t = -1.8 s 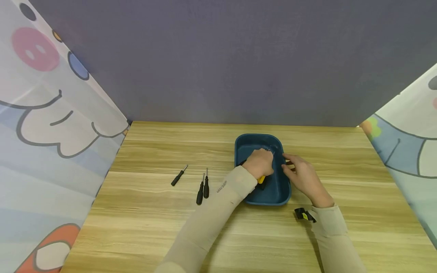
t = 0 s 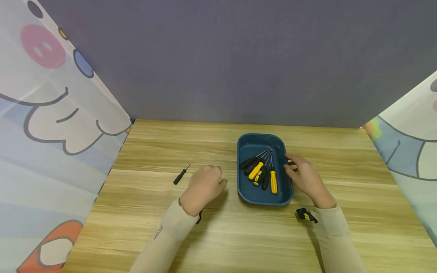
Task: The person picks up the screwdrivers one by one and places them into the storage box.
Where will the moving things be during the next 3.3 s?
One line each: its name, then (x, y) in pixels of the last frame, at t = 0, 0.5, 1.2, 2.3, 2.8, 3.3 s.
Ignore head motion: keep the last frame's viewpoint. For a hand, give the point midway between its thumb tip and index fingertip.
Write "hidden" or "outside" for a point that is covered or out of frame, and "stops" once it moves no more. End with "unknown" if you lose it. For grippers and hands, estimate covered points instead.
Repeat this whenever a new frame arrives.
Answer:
black screwdriver: hidden hidden (204, 185) (220, 172) (255, 158) hidden
left hand: (220, 186) (208, 194) (201, 198) (217, 182) (254, 169) (276, 165)

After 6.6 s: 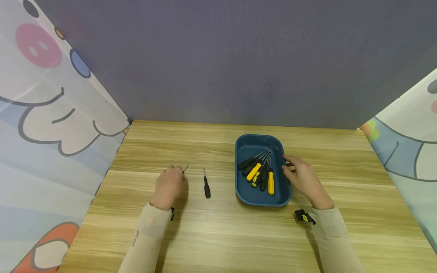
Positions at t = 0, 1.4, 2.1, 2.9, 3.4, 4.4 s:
small black screwdriver: (182, 173) (210, 163) (265, 162) hidden hidden (270, 174)
left hand: (177, 181) (208, 173) (265, 171) (271, 174) (270, 172) (213, 183)

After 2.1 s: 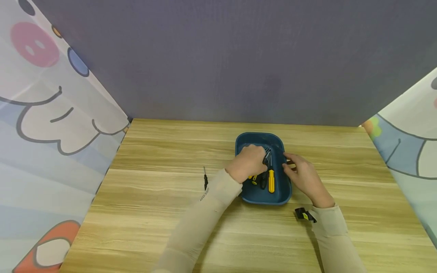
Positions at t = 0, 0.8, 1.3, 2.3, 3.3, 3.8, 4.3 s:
small black screwdriver: (265, 160) hidden hidden (270, 173) stops
black screwdriver: (206, 183) (206, 183) (206, 183) hidden (207, 180) (207, 178) (231, 157)
left hand: (265, 170) (272, 172) (270, 170) (212, 182) (203, 192) (204, 189) (229, 169)

